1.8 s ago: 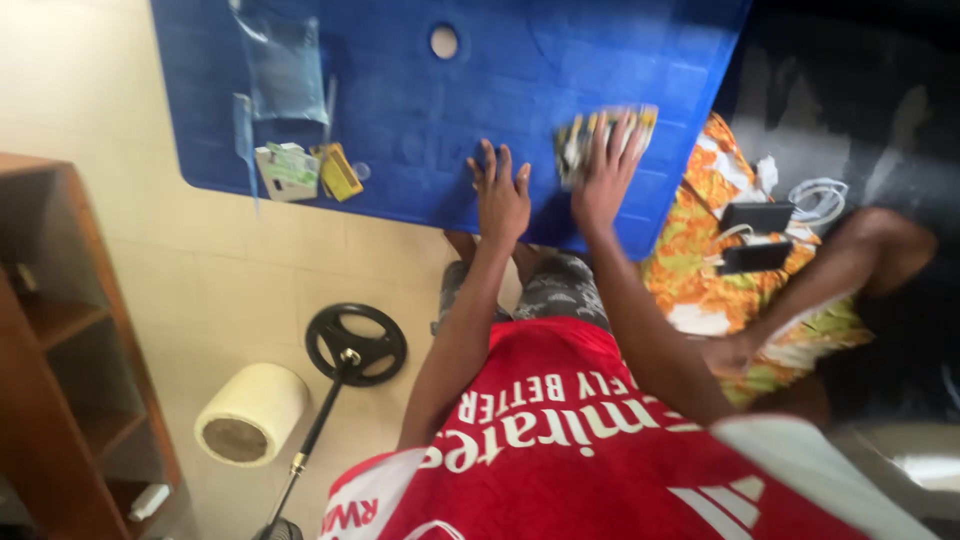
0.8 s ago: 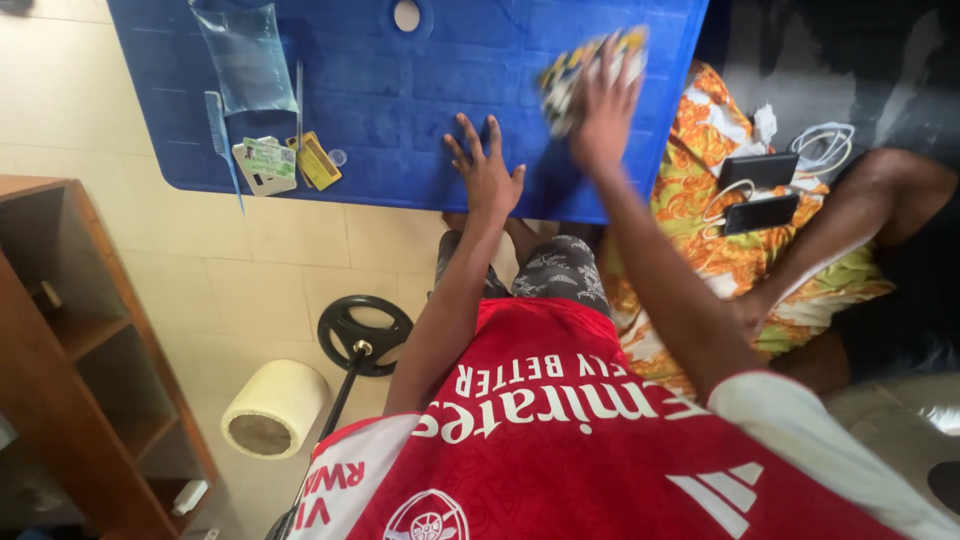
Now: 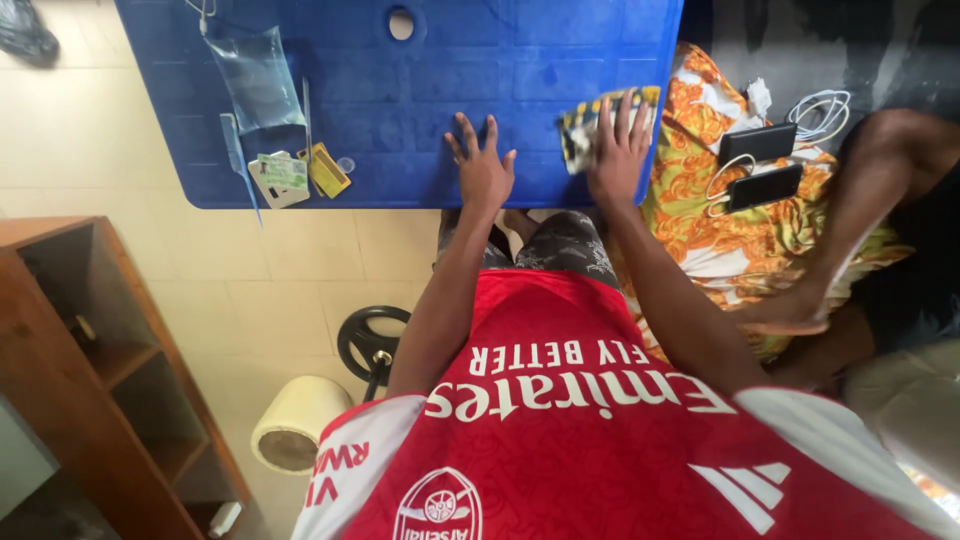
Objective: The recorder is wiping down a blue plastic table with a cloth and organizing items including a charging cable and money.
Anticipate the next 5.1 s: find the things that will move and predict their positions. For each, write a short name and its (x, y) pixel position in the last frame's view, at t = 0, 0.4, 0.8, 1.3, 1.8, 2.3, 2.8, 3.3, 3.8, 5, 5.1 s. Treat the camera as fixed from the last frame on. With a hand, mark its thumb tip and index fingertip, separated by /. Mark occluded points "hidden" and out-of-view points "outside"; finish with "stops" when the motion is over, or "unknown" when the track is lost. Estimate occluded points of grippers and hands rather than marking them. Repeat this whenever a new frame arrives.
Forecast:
yellow and black patterned cloth: (606, 127) (531, 175) (599, 158) outside (621, 29) (613, 1) outside outside outside outside outside
left hand: (513, 151)/(490, 115) (515, 159)/(494, 123) (523, 182)/(498, 116) (562, 143)/(555, 69) (573, 118)/(555, 38) (569, 112)/(552, 34) (565, 110)/(544, 29) (551, 94)/(532, 36) (532, 75)/(516, 28) (490, 88)/(480, 42) (482, 85)/(470, 44)
right hand: (589, 138)/(595, 98) (509, 209)/(502, 175) (588, 166)/(604, 129) (603, 10)/outside (608, 43)/outside (599, 20)/outside outside (573, 17)/outside (543, 25)/outside outside outside

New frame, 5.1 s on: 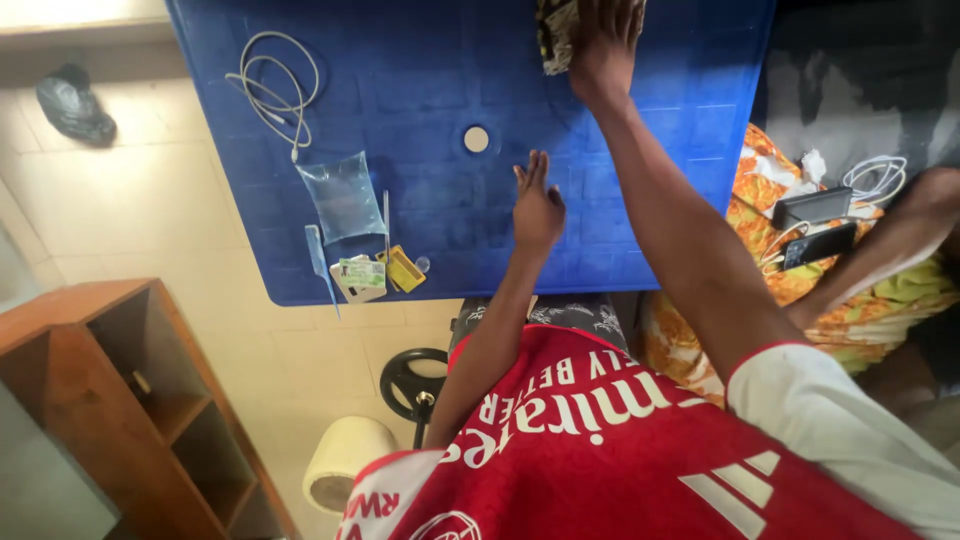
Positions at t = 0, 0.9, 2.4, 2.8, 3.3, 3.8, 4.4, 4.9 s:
yellow and black patterned cloth: (585, 30) (562, 73) (529, 103) (505, 65) (568, 63) (581, 68) (582, 54) (508, 15)
left hand: (551, 189)/(541, 153) (533, 202)/(522, 159) (512, 191)/(489, 158) (493, 201)/(483, 162) (496, 164)/(482, 117) (507, 121)/(490, 88) (516, 105)/(501, 72) (522, 98)/(510, 76)
right hand: (578, 32)/outside (547, 83)/(558, 36) (527, 122)/(523, 80) (488, 72)/(506, 35) (547, 77)/(579, 44) (571, 77)/(586, 36) (570, 74)/(579, 25) (517, 33)/outside

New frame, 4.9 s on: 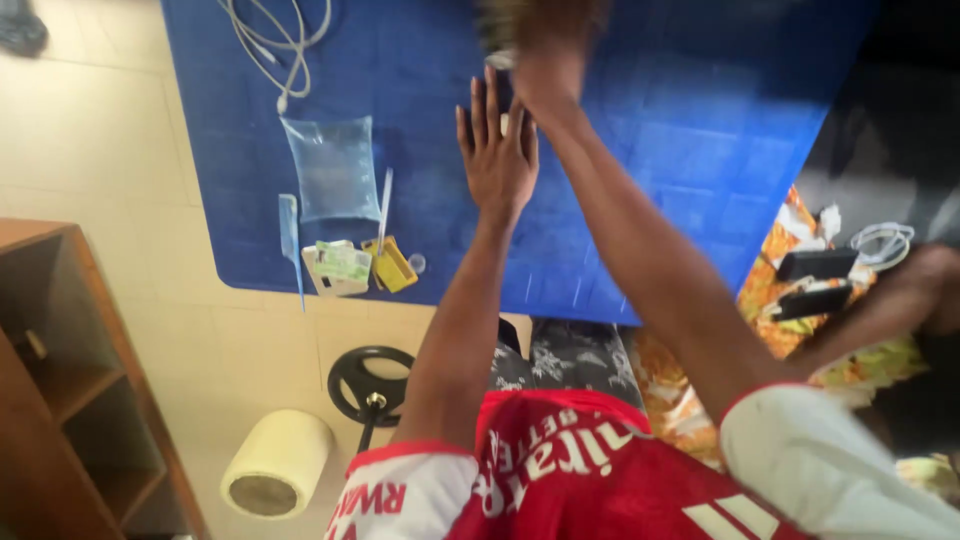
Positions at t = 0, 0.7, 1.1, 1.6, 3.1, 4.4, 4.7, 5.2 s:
yellow and black patterned cloth: (528, 23) (716, 157) (569, 32) (657, 32) (610, 203) (507, 220) (491, 269) (493, 285)
clear water sachet: (333, 170) (333, 170) (333, 170) (333, 170) (333, 170) (333, 170) (333, 170) (370, 188)
left hand: (528, 120)/(518, 92) (558, 169)/(517, 92) (542, 154)/(516, 93) (534, 141)/(533, 77) (582, 227)/(595, 197) (483, 305)/(476, 289) (460, 300)/(462, 296) (362, 218)/(314, 193)
right hand: (534, 46)/outside (697, 162)/(748, 141) (590, 53)/outside (645, 34)/outside (582, 259)/(582, 221) (509, 251)/(496, 221) (481, 295)/(473, 271) (396, 212)/(411, 169)

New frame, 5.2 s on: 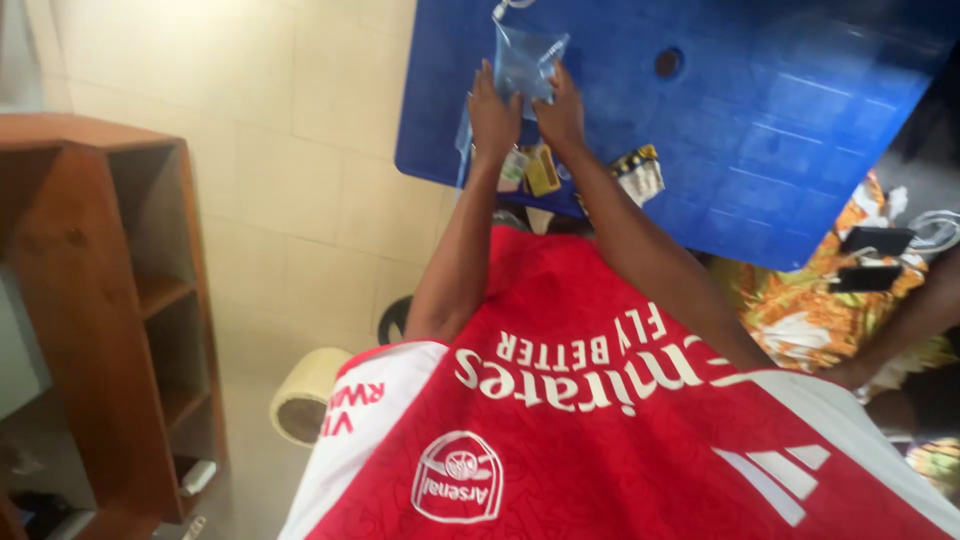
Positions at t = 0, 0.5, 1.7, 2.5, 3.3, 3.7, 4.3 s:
clear water sachet: (526, 63) (545, 106) (804, 155) (779, 167) stops
stack of green and yellow cards: (526, 168) (526, 168) (526, 168) (499, 159) (482, 161) (488, 155) (504, 158)
thin white pen: (531, 98) (531, 98) (531, 98) (531, 98) (531, 98) (506, 106) (511, 102)
left hand: (516, 89)/(484, 56) (539, 107)/(524, 83) (768, 174)/(762, 144) (497, 178)/(487, 174) (467, 170)/(455, 150) (479, 167)/(468, 130) (495, 165)/(492, 132)
right hand: (535, 98)/(559, 55) (562, 111)/(565, 101) (814, 182)/(871, 158) (522, 175)/(524, 167) (491, 180)/(516, 157) (498, 181)/(514, 156) (502, 195)/(520, 168)

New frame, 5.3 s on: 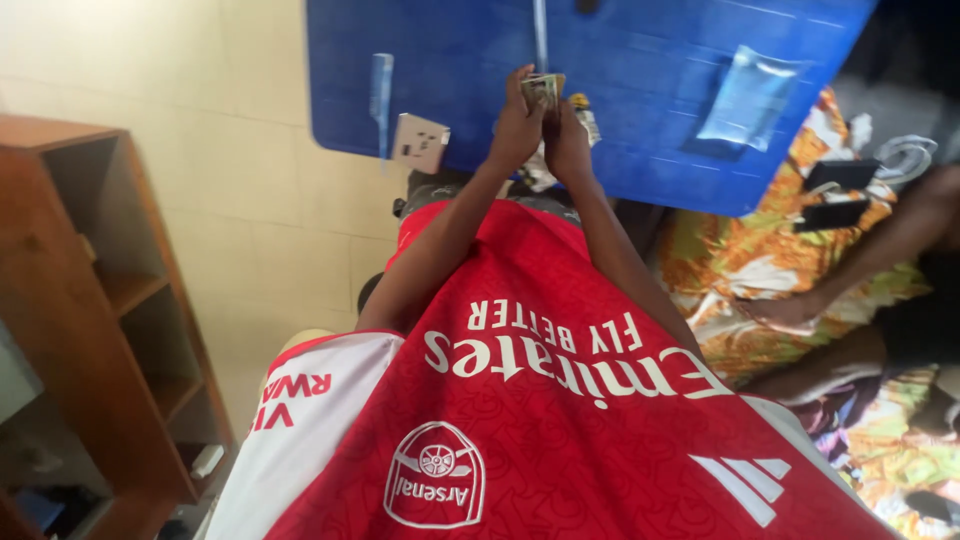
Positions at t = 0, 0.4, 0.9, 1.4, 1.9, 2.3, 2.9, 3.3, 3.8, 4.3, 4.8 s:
stack of green and yellow cards: (542, 93) (690, 76) (811, 5) outside (798, 15) stops
thin white pen: (540, 33) (584, 36) (584, 36) (584, 36) (584, 36) (543, 41) (402, 96) (433, 62) (682, 36) outside (763, 2)
light blue tail comb: (381, 96) (381, 96) (381, 96) (381, 96) (381, 96) (381, 96) (385, 107) (423, 78) (666, 50) outside outside
left hand: (545, 102)/(535, 71) (672, 92)/(670, 60) (783, 28)/outside (777, 27)/(778, 3) (582, 60)/(579, 37) (543, 81)/(537, 63) (369, 122)/(361, 109) (412, 85)/(414, 82) (666, 37)/(663, 33) outside outside
right hand: (550, 123)/(550, 108) (692, 106)/(726, 69) (811, 38)/(832, 17) (817, 33)/(821, 25) (623, 62)/(632, 53) (551, 75)/(555, 68) (395, 125)/(398, 121) (423, 93)/(427, 93) (666, 69)/(672, 69) (768, 29)/(773, 25) (775, 31)/(778, 25)

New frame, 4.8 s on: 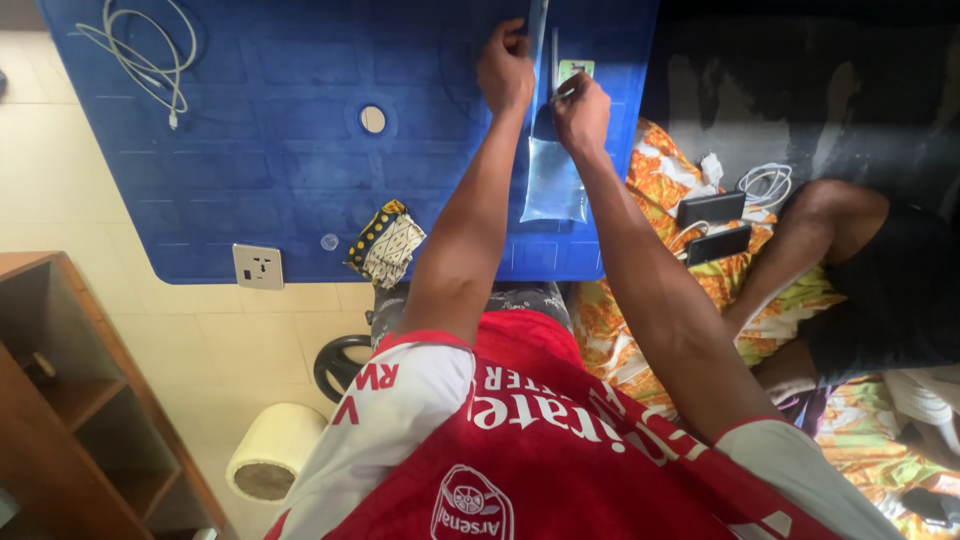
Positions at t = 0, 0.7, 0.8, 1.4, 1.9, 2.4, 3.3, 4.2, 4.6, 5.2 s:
light blue tail comb: (537, 37) (538, 44) (539, 43) (539, 52) (576, 22) stops
white wall socket plate: (258, 267) (258, 267) (258, 267) (258, 267) (258, 267) (269, 251) (524, 132) (632, 2) (628, 4) (583, 12)
left hand: (523, 37)/(519, 19) (523, 11)/(516, 13) (521, 16)/(518, 19) (531, 83)/(524, 55) (421, 197)/(421, 183) (265, 246)/(238, 234) (507, 125)/(506, 97) (597, 22)/outside (594, 30)/outside (336, 158)/(336, 145)
right hand: (560, 95)/(563, 89) (556, 104)/(563, 95) (555, 102)/(563, 92) (554, 107)/(560, 94) (427, 196)/(426, 187) (318, 242)/(322, 230) (543, 143)/(554, 129) (649, 32)/(643, 14) (647, 32)/(653, 8) (354, 158)/(360, 123)

